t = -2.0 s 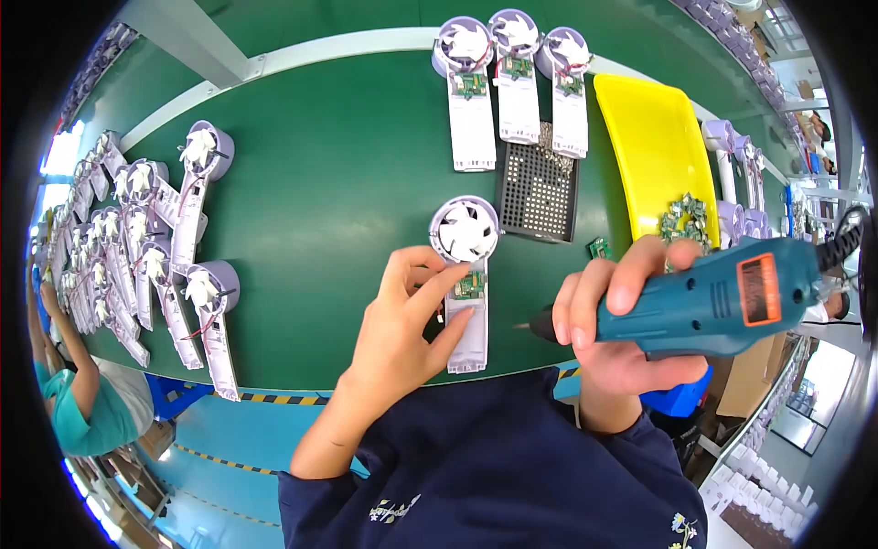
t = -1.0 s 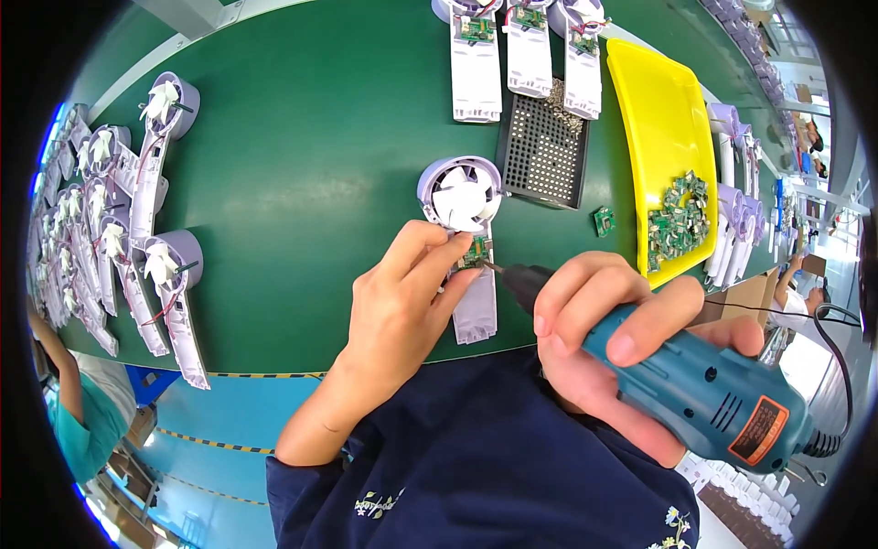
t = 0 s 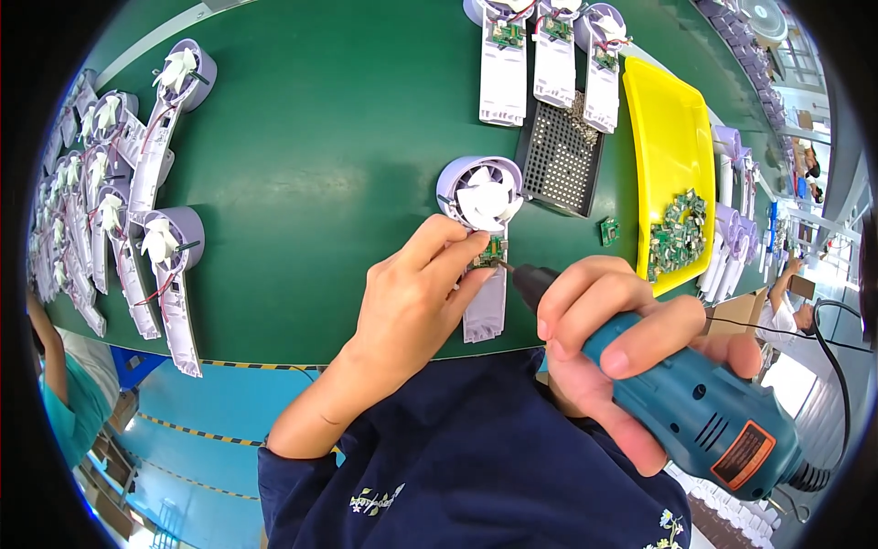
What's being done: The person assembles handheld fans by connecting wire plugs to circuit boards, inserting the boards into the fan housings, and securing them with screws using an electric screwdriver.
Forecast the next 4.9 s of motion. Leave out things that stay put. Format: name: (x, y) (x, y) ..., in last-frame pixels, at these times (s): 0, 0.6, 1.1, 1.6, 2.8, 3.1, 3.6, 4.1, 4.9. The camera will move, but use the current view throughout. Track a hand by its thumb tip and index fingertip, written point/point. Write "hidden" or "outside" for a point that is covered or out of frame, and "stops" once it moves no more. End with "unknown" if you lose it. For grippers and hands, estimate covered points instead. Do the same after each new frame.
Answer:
teal electric screwdriver: (668, 384) (671, 381) (666, 390) (668, 394) (560, 264) (548, 271) (532, 275) (600, 274) (685, 380)
lilac handheld fan housing: (484, 237) (482, 237) (484, 237) (484, 236) (489, 244) (484, 247) (462, 256) (454, 244) (486, 245)
small green circuit board: (488, 251) (486, 252) (486, 252) (485, 252) (492, 262) (486, 264) (465, 273) (457, 262) (485, 259)
left hand: (481, 273)/(481, 239) (478, 272)/(479, 237) (477, 272)/(481, 235) (476, 272)/(480, 236) (482, 277)/(481, 239) (460, 268)/(464, 243) (437, 281)/(437, 263) (427, 274)/(435, 256) (479, 277)/(480, 246)
right hand: (626, 490)/(787, 345) (641, 492)/(792, 340) (640, 496)/(792, 355) (628, 506)/(788, 365) (510, 288)/(521, 243) (505, 295)/(508, 252) (485, 302)/(492, 260) (624, 276)/(576, 218) (649, 480)/(774, 342)

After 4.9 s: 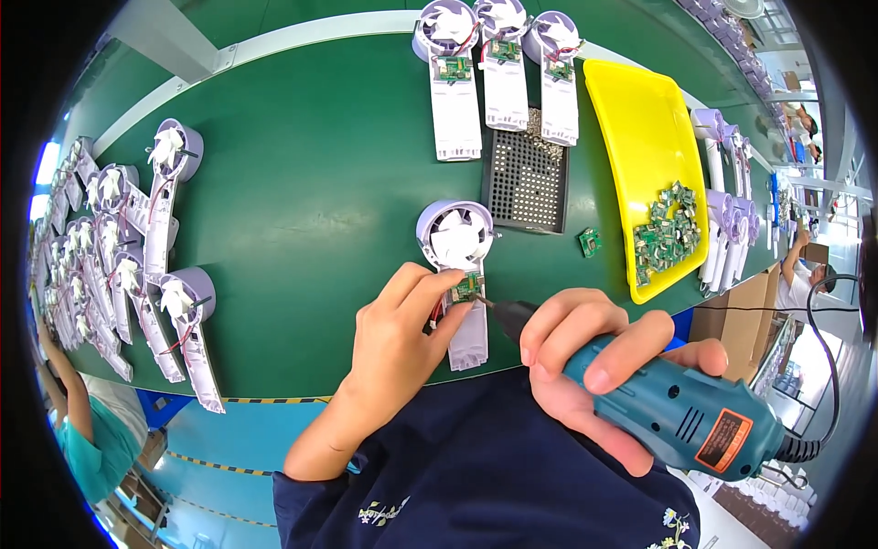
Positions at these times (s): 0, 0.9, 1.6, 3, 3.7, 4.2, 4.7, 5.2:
teal electric screwdriver: (652, 391) (639, 394) (706, 323) (608, 244) (595, 246) (590, 246) (590, 241) (587, 239)
lilac handheld fan housing: (464, 274) (466, 274) (464, 272) (464, 272) (449, 276) stops
left hand: (464, 304)/(458, 276) (468, 303)/(462, 271) (468, 311)/(459, 271) (457, 319)/(465, 297) (441, 312)/(447, 300) (436, 318)/(447, 304) (435, 317)/(448, 303) (433, 319)/(440, 300)
right hand: (627, 490)/(747, 345) (609, 486)/(740, 352) (757, 382)/(766, 247) (548, 279)/(575, 205) (541, 295)/(554, 228) (540, 288)/(554, 230) (541, 281)/(552, 234) (539, 281)/(550, 232)

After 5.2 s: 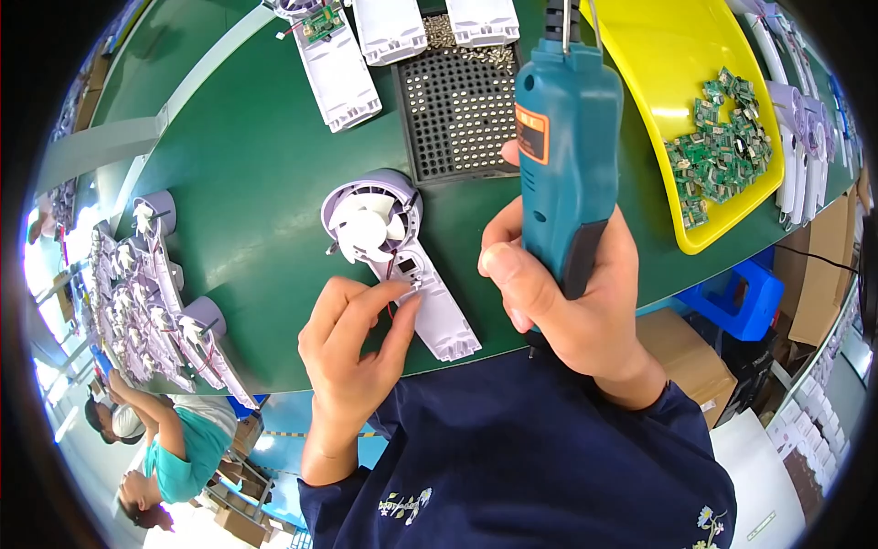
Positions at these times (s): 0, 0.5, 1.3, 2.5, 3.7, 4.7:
teal electric screwdriver: (565, 178) (571, 180) (570, 180) (491, 241) (541, 270) (561, 311)
small green circuit board: hidden hidden hidden (425, 325) (455, 378) (459, 358)
left hand: (411, 302)/(402, 286) (413, 297)/(407, 284) (403, 294)/(404, 286) (444, 331)/(411, 236) (437, 375)/(426, 364) (435, 358)/(389, 324)
right hand: (486, 261)/(507, 178) (491, 250)/(515, 175) (493, 248)/(513, 177) (439, 329)/(450, 213) (458, 352)/(473, 219) (470, 367)/(487, 255)

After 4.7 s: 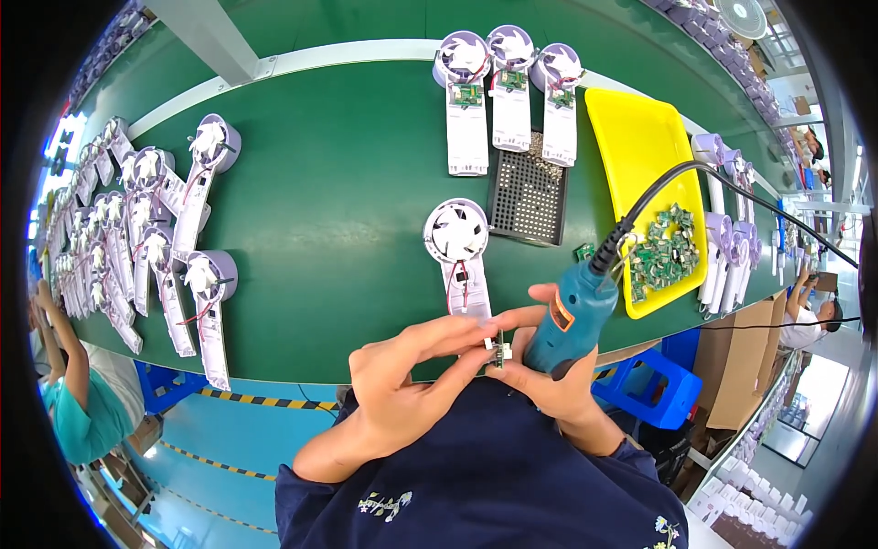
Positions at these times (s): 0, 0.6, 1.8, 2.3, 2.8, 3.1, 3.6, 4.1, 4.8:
teal electric screwdriver: (568, 324) (575, 310) (512, 276) (485, 292) (517, 270) (516, 261) (514, 264) (509, 261) (499, 258)
lilac handheld fan housing: (462, 269) (462, 269) (453, 282) (447, 293) (457, 285) (457, 283) (454, 282) (453, 279) (447, 280)
small green circuit board: (498, 350) (502, 336) (478, 291) (456, 304) (461, 302) (459, 300) (456, 302) (455, 297) (447, 297)
left hand: (478, 349)/(469, 309) (480, 349)/(457, 300) (449, 286)/(434, 279) (437, 285)/(431, 278) (436, 300)/(448, 287) (433, 301)/(445, 285) (433, 312)/(441, 285) (443, 310)/(442, 283) (431, 306)/(432, 282)
right hand: (489, 368)/(530, 283) (498, 358)/(538, 270) (488, 314)/(513, 241) (470, 327)/(489, 257) (469, 309)/(499, 265) (469, 300)/(494, 263) (465, 303)/(492, 268) (462, 296)/(488, 260) (452, 295)/(480, 267)

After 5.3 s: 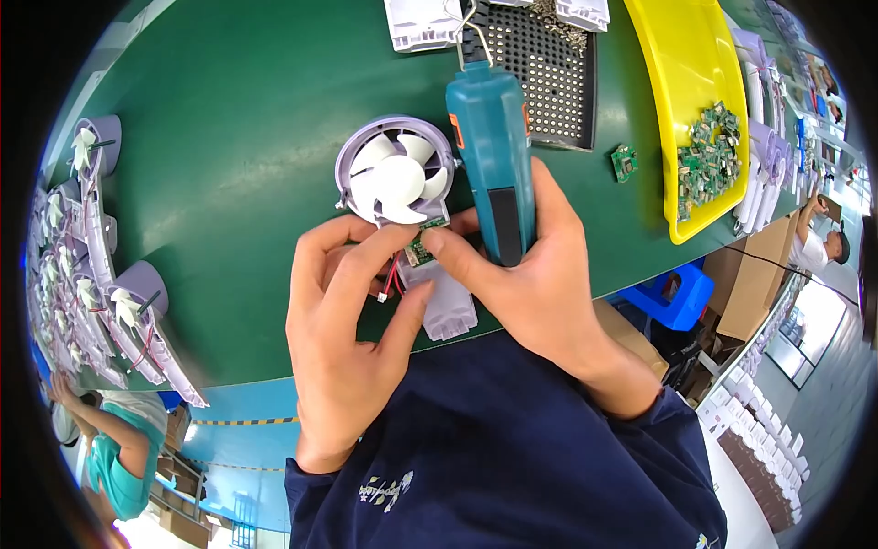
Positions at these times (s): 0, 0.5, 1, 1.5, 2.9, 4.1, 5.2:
teal electric screwdriver: (494, 167) (499, 169) (503, 172) (503, 171) (606, 168) (756, 358) (733, 430)
lilac handheld fan housing: (418, 226) (418, 229) (420, 227) (420, 225) (424, 215) (421, 203) (421, 203)
small green circuit board: (424, 243) (426, 244) (429, 245) (428, 244) (436, 232) (433, 220) (433, 220)
left hand: (409, 277)/(406, 229) (410, 268)/(418, 238) (400, 249)/(388, 230) (402, 255)/(400, 227) (433, 261)/(423, 219) (446, 300)/(452, 288) (461, 311)/(455, 302)
right hand: (432, 236)/(468, 186) (434, 237)/(471, 187) (436, 239)/(470, 189) (437, 239)/(468, 181) (573, 193)/(570, 124) unknown

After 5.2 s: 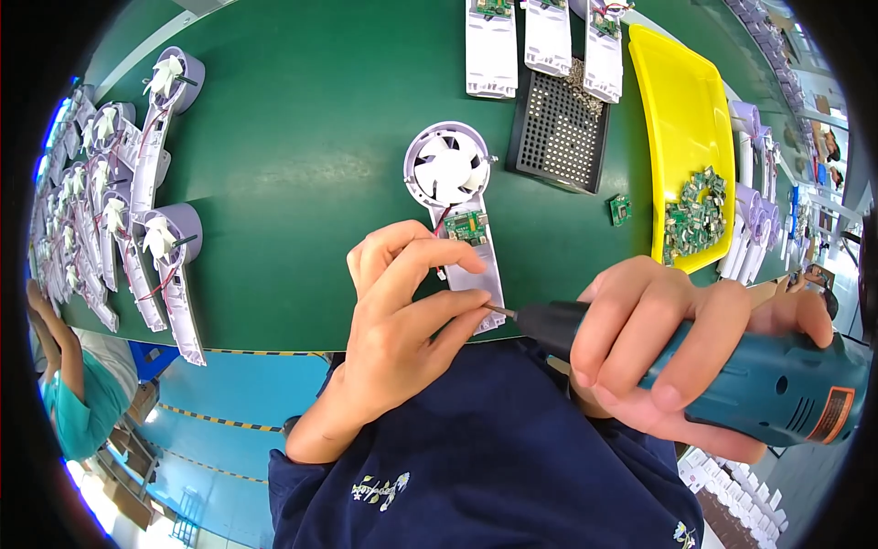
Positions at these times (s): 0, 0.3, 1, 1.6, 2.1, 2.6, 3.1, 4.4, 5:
teal electric screwdriver: (707, 368) (692, 375) (647, 395) (633, 390) (670, 384) (647, 397) (653, 243) (531, 235) (516, 208)
lilac handheld fan housing: (460, 211) (460, 211) (466, 219) (463, 221) (467, 218) (466, 218) (462, 217) (456, 226) (437, 201)
small green circuit board: (466, 228) (467, 227) (473, 233) (474, 234) (476, 232) (473, 232) (466, 233) (453, 247) (437, 220)
left hand: (474, 312)/(473, 300) (461, 282)/(471, 228) (464, 255)/(466, 220) (464, 256)/(463, 223) (466, 254)/(470, 215) (465, 253)/(465, 219) (445, 257)/(446, 216) (425, 261)/(426, 240) (406, 240)/(403, 219)
right hand: (731, 487)/(837, 301) (705, 500)/(832, 333) (631, 519)/(803, 398) (621, 521)/(804, 390) (663, 510)/(816, 371) (626, 518)/(808, 391) (580, 248)/(632, 175) (475, 273)/(503, 203) (464, 244)/(478, 182)

